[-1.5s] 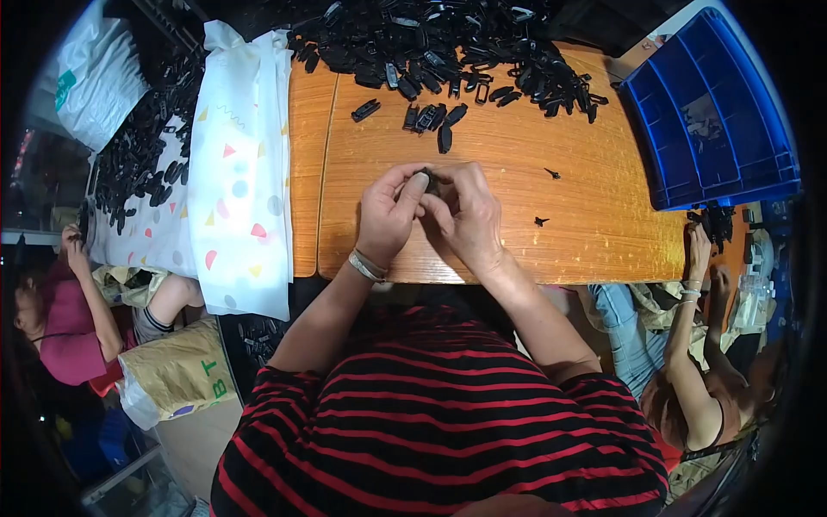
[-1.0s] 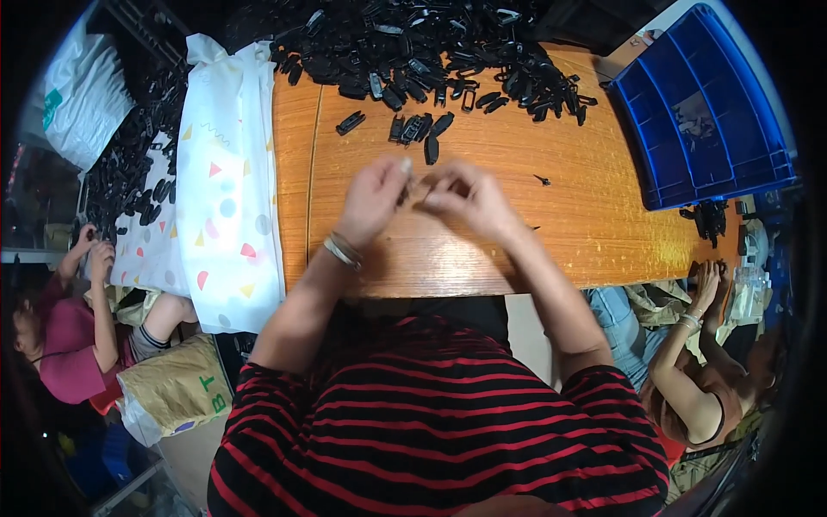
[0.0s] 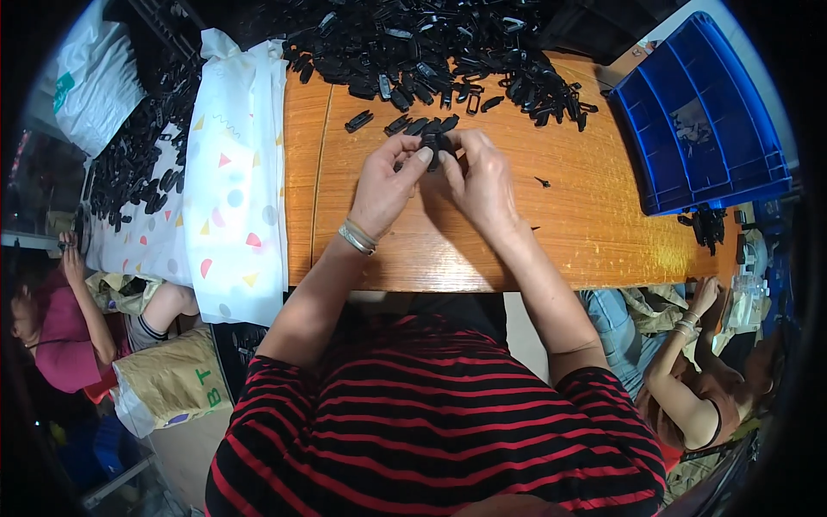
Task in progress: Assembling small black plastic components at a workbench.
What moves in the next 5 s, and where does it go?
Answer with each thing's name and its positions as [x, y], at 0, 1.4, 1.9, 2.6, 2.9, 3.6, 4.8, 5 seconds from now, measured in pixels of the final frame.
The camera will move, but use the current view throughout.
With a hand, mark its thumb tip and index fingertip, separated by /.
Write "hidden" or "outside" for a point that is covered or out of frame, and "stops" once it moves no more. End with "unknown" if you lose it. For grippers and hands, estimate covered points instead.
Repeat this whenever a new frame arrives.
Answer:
black plastic clip body: [429, 145] [420, 190] hidden hidden hidden hidden hidden hidden
black plastic clip body: [437, 150] [437, 150] [437, 150] [442, 156] [446, 158] [451, 160] hidden hidden
black plastic loop frame: [492, 102] [492, 102] [489, 105] [494, 174] [492, 172] [466, 168] hidden hidden
left hand: [427, 153]/[430, 147] [414, 163]/[429, 186] [443, 145]/[424, 145] [437, 162]/[435, 150] [446, 161]/[444, 152] [446, 168]/[449, 152] [294, 348]/[292, 361] [258, 344]/[251, 349]
right hand: [445, 152]/[452, 140] [409, 200]/[424, 171] [496, 105]/[496, 98] [510, 166]/[502, 150] [492, 179]/[501, 169] [460, 176]/[469, 164] [561, 110]/[574, 107] [560, 91]/[576, 86]

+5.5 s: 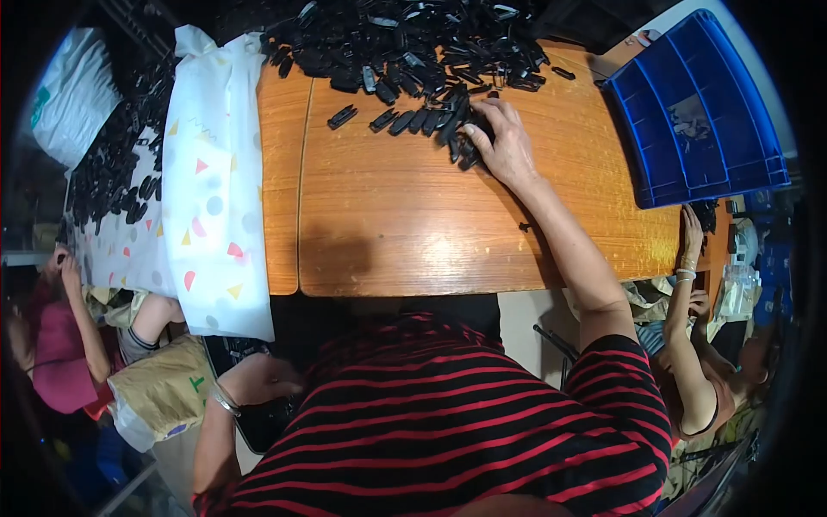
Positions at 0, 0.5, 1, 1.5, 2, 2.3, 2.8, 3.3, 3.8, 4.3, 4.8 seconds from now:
black plastic clip body: hidden hidden hidden hidden [406, 126] [402, 128] [387, 168] [384, 165] [391, 168] [396, 169] [378, 220]
black plastic loop frame: hidden hidden hidden hidden [416, 197] [407, 199] [428, 168] [414, 174] [420, 160] [415, 179] hidden
left hand: [291, 393]/[296, 382] [389, 125]/[384, 116] [378, 140]/[382, 132] [397, 132]/[386, 124] [404, 134]/[396, 121] [399, 138]/[391, 126] [383, 173]/[393, 159] [380, 167]/[388, 157] [386, 174]/[392, 158] [396, 181]/[405, 163] [370, 200]/[383, 220]
right hand: [468, 126]/[475, 105] [427, 165]/[435, 157] [432, 179]/[437, 163] [416, 180]/[432, 177] [432, 170]/[443, 168] [419, 205]/[415, 188] [428, 157]/[424, 142] [416, 175]/[423, 161] [420, 173]/[426, 157] [408, 189]/[414, 171] [363, 237]/[379, 210]

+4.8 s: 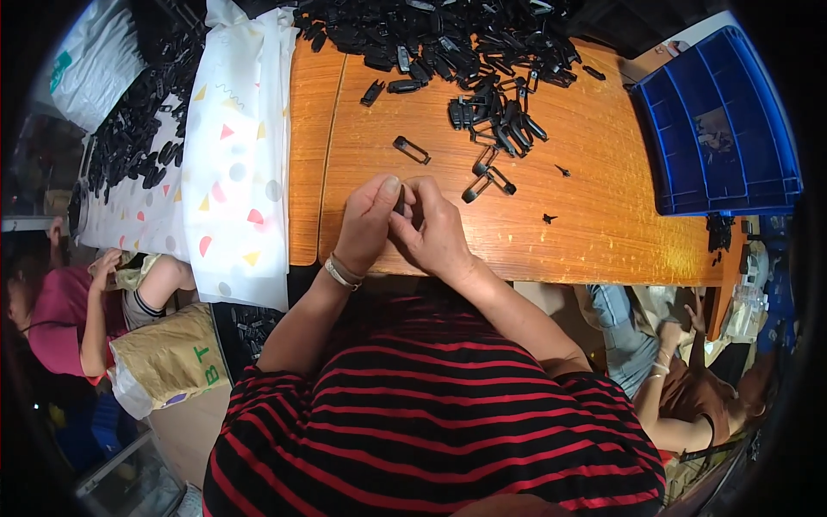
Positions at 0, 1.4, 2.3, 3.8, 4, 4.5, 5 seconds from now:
black plastic clip body: [372, 92] [389, 125] [401, 164] hidden hidden hidden hidden
black plastic loop frame: [411, 150] [410, 127] hidden hidden hidden hidden hidden
black plastic clip body: [404, 85] [404, 85] [404, 85] [441, 111] [459, 125] [445, 145] [405, 202]
black plastic loop frame: [500, 180] [500, 180] [500, 180] [505, 140] [482, 133] [466, 162] hidden
left hand: [397, 179]/[408, 201] [393, 132]/[393, 115] [395, 145]/[409, 161] [434, 118]/[434, 105] [450, 138]/[450, 119] [444, 154]/[446, 130] [383, 172]/[406, 182]
right hand: [386, 216]/[403, 190] [415, 139]/[420, 121] [385, 181]/[400, 148] [498, 150]/[506, 133] [473, 141]/[480, 120] [449, 161]/[459, 138] [387, 211]/[403, 179]

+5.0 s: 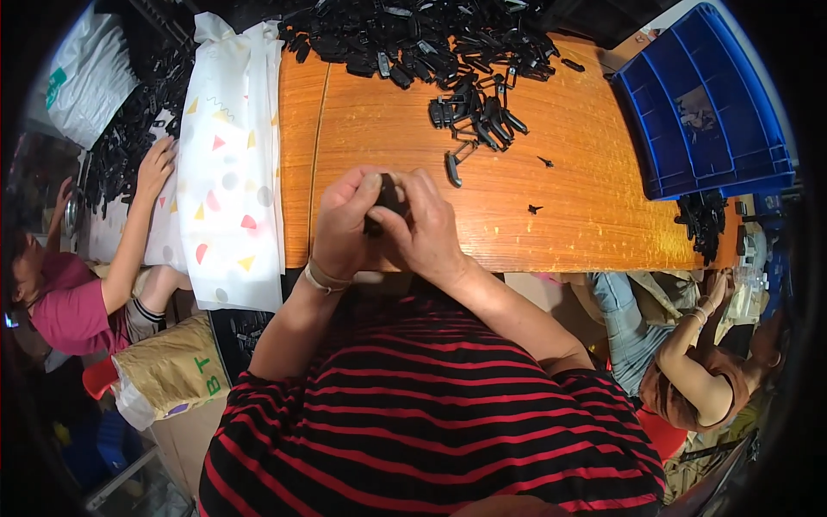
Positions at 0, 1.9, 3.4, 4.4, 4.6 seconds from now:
black plastic clip body: [437, 112] [427, 111] [420, 171] hidden hidden
black plastic loop frame: [452, 169] [454, 190] hidden hidden hidden
left hand: [368, 171]/[391, 179] [420, 117]/[418, 111] [412, 158]/[423, 173] [398, 100]/[394, 83] [400, 116]/[386, 101]
right hand: [374, 208]/[387, 176] [462, 198]/[466, 185] [407, 188]/[423, 157] [462, 173]/[463, 161] [464, 175]/[463, 161]

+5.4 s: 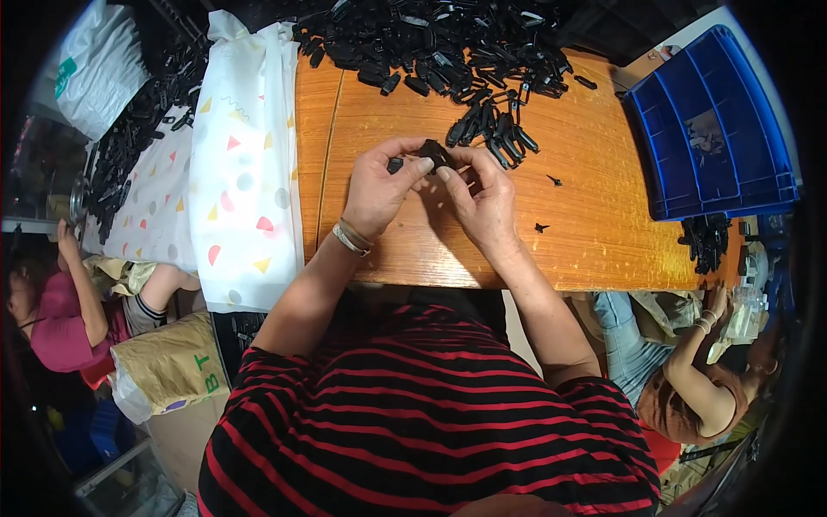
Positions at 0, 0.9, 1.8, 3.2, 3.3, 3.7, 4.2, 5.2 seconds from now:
black plastic clip body: [430, 154] [424, 185] hidden hidden hidden hidden hidden hidden
black plastic clip body: [455, 133] [455, 133] [427, 133] [417, 170] [412, 191] hidden hidden hidden
black plastic loop frame: hidden hidden hidden [452, 132] [452, 132] [452, 132] [453, 132] [415, 151]
left hand: [429, 163]/[431, 148] [439, 161]/[433, 171] [425, 138]/[418, 128] [414, 170]/[426, 162] [404, 174]/[421, 180] [326, 299]/[326, 309] [306, 317]/[314, 310] [389, 125]/[374, 114]
right hand: [444, 169]/[450, 154] [449, 176]/[451, 156] [479, 136]/[485, 128] [415, 190]/[434, 155] [404, 204]/[417, 168] [373, 251]/[369, 222] [463, 144]/[468, 129] [421, 163]/[430, 151]

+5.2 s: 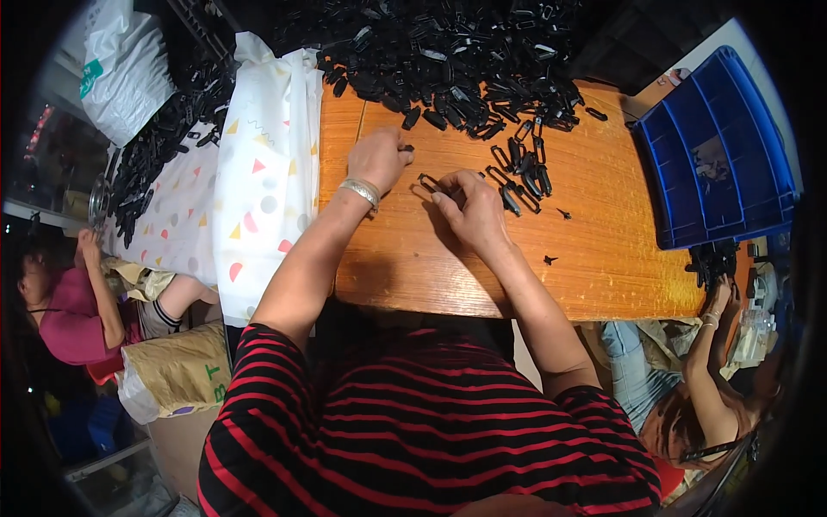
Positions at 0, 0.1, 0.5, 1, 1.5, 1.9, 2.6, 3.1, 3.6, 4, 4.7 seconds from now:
black plastic clip body: [407, 149] [408, 154] [425, 175] [425, 181] [426, 211] [418, 196] hidden hidden hidden hidden hidden
black plastic clip body: [411, 118] [411, 118] [411, 118] [411, 118] [411, 118] [411, 118] [421, 135] [425, 171] [426, 177] [418, 207] hidden
black plastic loop frame: hidden hidden hidden hidden [472, 183] [472, 183] [470, 165] [442, 174] [442, 182] hidden hidden
left hand: [408, 156]/[393, 145] [408, 162]/[396, 148] [422, 178]/[423, 168] [422, 187]/[423, 171] [419, 185]/[435, 197] [419, 166]/[430, 184] [419, 140]/[412, 129] [422, 174]/[426, 165] [424, 185]/[426, 170] [413, 187]/[428, 198] [447, 122]/[420, 128]
right hand: [437, 195]/[445, 184] [438, 193]/[448, 182] [443, 187]/[450, 179] [437, 197]/[445, 187] [414, 222]/[433, 194] [437, 214]/[445, 198] [463, 172]/[464, 154] [436, 185]/[443, 168] [439, 189]/[441, 173] [411, 221]/[434, 191] [498, 210]/[505, 196]

